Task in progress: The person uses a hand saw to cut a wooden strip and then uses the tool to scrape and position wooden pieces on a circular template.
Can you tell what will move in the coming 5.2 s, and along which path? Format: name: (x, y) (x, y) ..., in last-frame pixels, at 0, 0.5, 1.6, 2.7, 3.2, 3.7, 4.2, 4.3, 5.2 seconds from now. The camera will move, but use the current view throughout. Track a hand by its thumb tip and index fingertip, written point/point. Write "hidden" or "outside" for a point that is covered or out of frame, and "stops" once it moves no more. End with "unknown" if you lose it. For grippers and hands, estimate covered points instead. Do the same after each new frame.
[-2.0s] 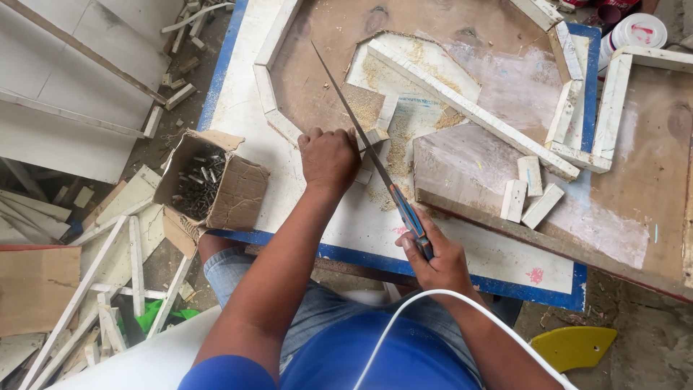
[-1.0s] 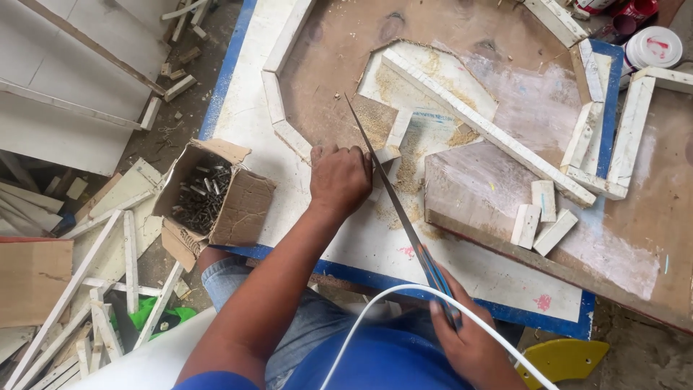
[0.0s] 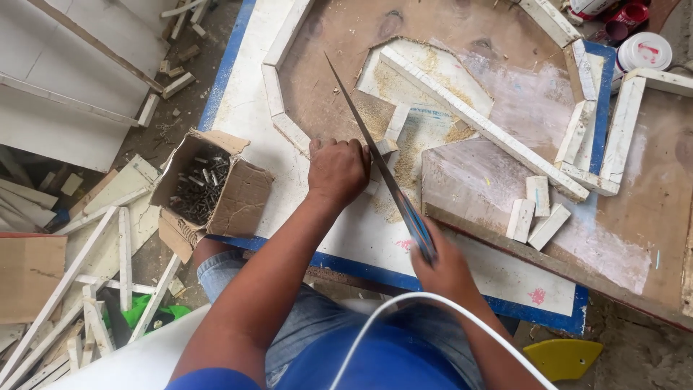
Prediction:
hand saw with blue and orange handle: (382, 169) (410, 222) (424, 249) (378, 157) (426, 249) (373, 143) (428, 247) (404, 208) (402, 206)
right hand: (412, 250)/(415, 215) (436, 317)/(447, 280) (451, 334)/(463, 299) (397, 233)/(408, 203) (456, 347)/(464, 305) (397, 221)/(397, 189) (456, 328)/(468, 292) (433, 288)/(436, 252) (434, 290)/(435, 247)

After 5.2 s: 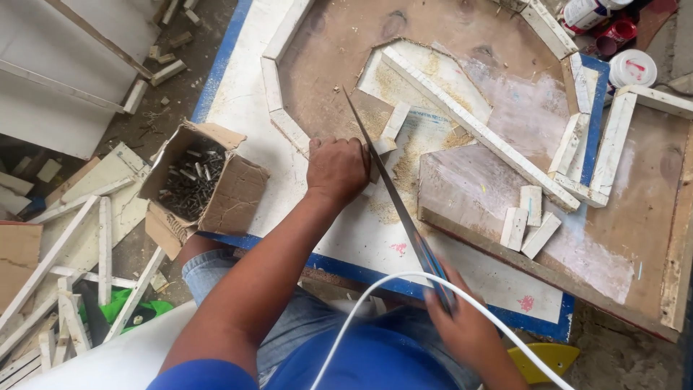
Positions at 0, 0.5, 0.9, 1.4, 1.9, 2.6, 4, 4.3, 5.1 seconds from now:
hand saw with blue and orange handle: (400, 209) (399, 212) (405, 213) (403, 206) (392, 173) (430, 262) (378, 144) stops
left hand: (368, 145)/(357, 160) (366, 144)/(353, 157) (369, 145)/(355, 158) (367, 144)/(354, 159) (367, 144)/(357, 159) (364, 145)/(358, 161) (367, 138)/(357, 151) (360, 136)/(350, 145) (344, 140)/(343, 145)
right hand: (429, 295)/(430, 251) (428, 315)/(438, 270) (435, 305)/(445, 270) (433, 297)/(443, 260) (420, 252)/(426, 222) (466, 354)/(478, 320) (401, 227)/(409, 200) (393, 220)/(401, 190) (391, 215)/(401, 180)

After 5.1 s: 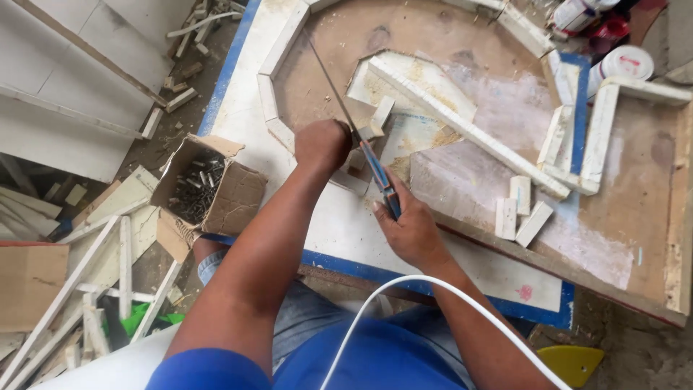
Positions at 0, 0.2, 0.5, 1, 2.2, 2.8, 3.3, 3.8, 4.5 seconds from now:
hand saw with blue and orange handle: (356, 135) (357, 133) (373, 164) (366, 148) (366, 149) (357, 142) (352, 120) (348, 113) hidden
left hand: (335, 138)/(335, 142) (339, 136)/(336, 142) (331, 140)/(337, 150) (330, 144)/(340, 152) (338, 130)/(341, 143) (335, 134)/(341, 146) (339, 141)/(349, 147) (336, 136)/(341, 147) (330, 148)/(341, 154)
right hand: (376, 200)/(385, 168) (376, 203)/(384, 169) (396, 242)/(402, 215) (394, 226)/(398, 198) (392, 230)/(400, 199) (383, 220)/(390, 188) (367, 192)/(377, 172) (374, 189)/(380, 164) unknown

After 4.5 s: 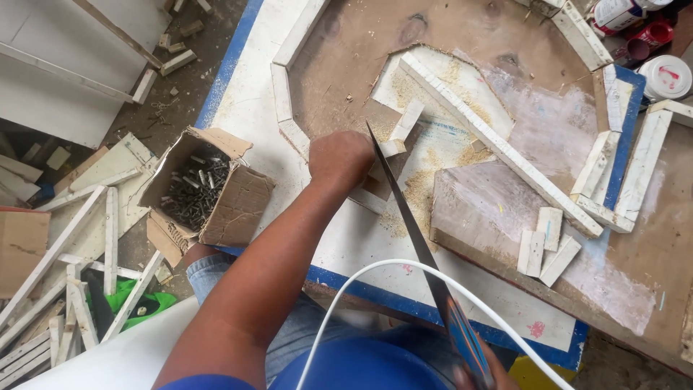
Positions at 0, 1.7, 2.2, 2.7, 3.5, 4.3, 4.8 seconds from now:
hand saw with blue and orange handle: hidden (439, 274) (384, 146) (431, 250) (439, 278) (445, 287) (377, 138)
left hand: (349, 162)/(359, 168) (355, 162)/(361, 170) (352, 161)/(360, 168) (363, 149)/(364, 157) (358, 146)/(360, 156) (366, 178)/(367, 174) (359, 152)/(363, 160)

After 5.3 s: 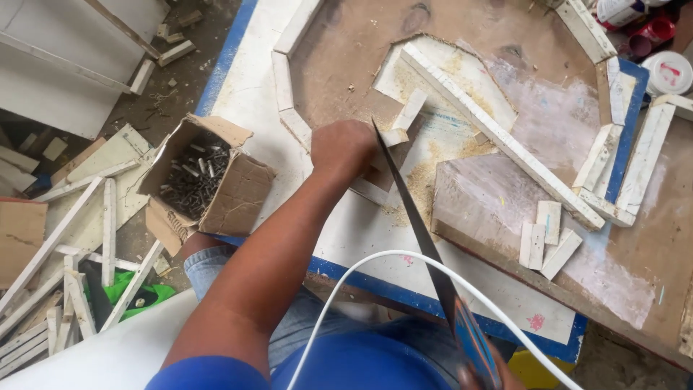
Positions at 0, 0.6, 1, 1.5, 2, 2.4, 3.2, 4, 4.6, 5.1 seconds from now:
hand saw with blue and orange handle: (391, 160) (405, 199) (406, 200) (389, 174) (395, 181) (442, 275) (439, 269) (427, 250) (403, 187) (453, 183)
left hand: (360, 153)/(364, 157) (353, 148)/(364, 155) (356, 144)/(367, 154) (347, 154)/(359, 157) (354, 146)/(362, 152) (362, 164)/(365, 161) (363, 137)/(362, 148) (358, 147)/(366, 152) (350, 144)/(359, 150) (364, 117)/(356, 110)

